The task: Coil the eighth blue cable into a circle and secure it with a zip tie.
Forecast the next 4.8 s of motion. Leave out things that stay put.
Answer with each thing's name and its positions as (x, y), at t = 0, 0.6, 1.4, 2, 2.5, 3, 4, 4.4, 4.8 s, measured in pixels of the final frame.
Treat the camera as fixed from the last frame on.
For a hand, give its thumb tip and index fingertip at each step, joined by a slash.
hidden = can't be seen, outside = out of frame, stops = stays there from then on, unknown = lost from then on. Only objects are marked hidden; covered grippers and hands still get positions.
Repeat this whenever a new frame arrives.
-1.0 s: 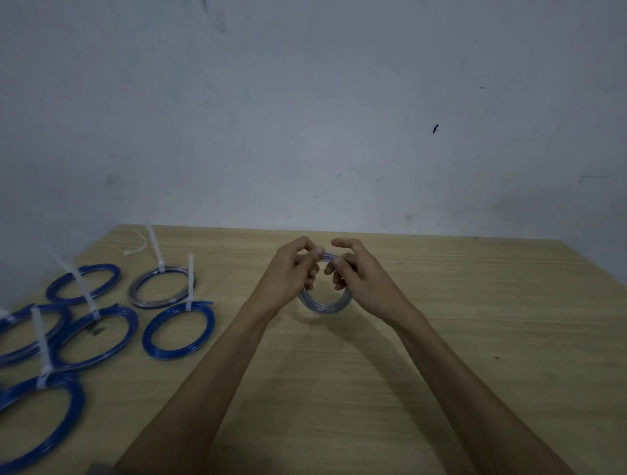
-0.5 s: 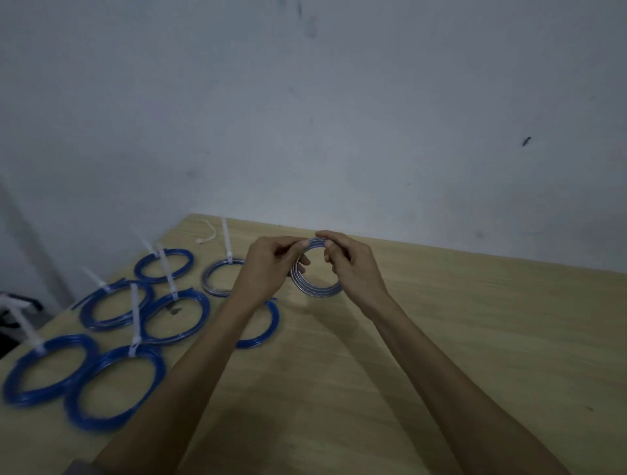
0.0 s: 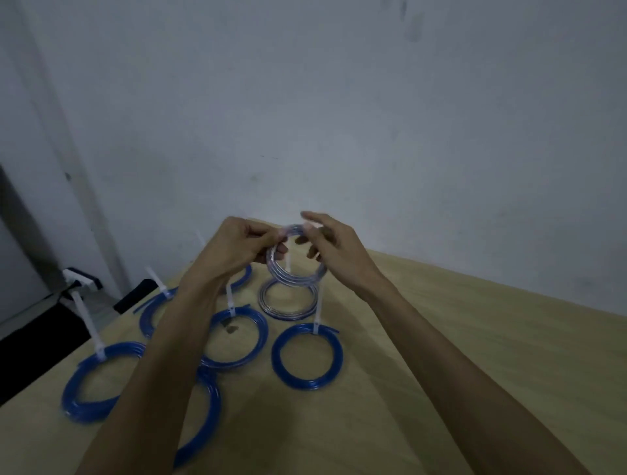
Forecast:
coiled translucent blue cable: (296, 256) (213, 223) (325, 261) (444, 348) (453, 376) (439, 382) (443, 371) (451, 370) (457, 372)
white zip tie: hidden hidden (351, 212) (481, 363) (456, 345) (452, 333) (455, 357) (464, 348) (475, 328)
left hand: (284, 232)/(288, 238) (194, 203)/(198, 210) (303, 242)/(309, 251) (425, 326)/(432, 339) (438, 347)/(444, 355) (433, 350)/(436, 357) (429, 343)/(430, 344) (441, 343)/(440, 337) (453, 340)/(451, 329)
right hand: (310, 223)/(302, 216) (263, 247)/(261, 245) (349, 217)/(349, 224) (485, 370)/(485, 377) (464, 370)/(469, 374) (447, 334)/(439, 333) (468, 367)/(448, 364) (481, 344)/(478, 329) (491, 325)/(477, 307)

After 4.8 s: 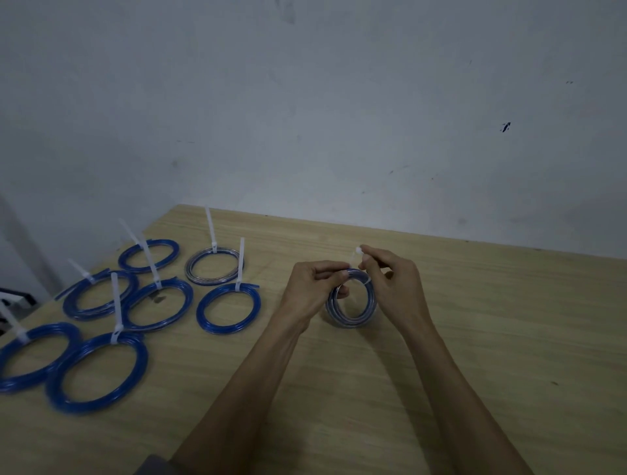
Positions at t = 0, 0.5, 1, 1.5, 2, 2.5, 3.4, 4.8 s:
coiled translucent blue cable: (351, 299) (348, 299) (349, 304) (346, 312) (349, 323) (347, 316) (345, 313) (227, 332)
white zip tie: (358, 261) (349, 266) (353, 280) (347, 287) (349, 277) (346, 266) (342, 260) (233, 279)
left hand: (345, 274)/(345, 267) (342, 274)/(347, 266) (343, 276)/(345, 267) (340, 279)/(341, 275) (346, 292)/(346, 290) (340, 284)/(344, 283) (336, 289)/(337, 293) (214, 313)/(216, 308)
right hand: (370, 257)/(361, 245) (353, 263)/(351, 260) (351, 264)/(347, 265) (344, 271)/(341, 270) (346, 244)/(345, 244) (343, 248)/(339, 257) (341, 268)/(336, 271) (242, 303)/(234, 302)

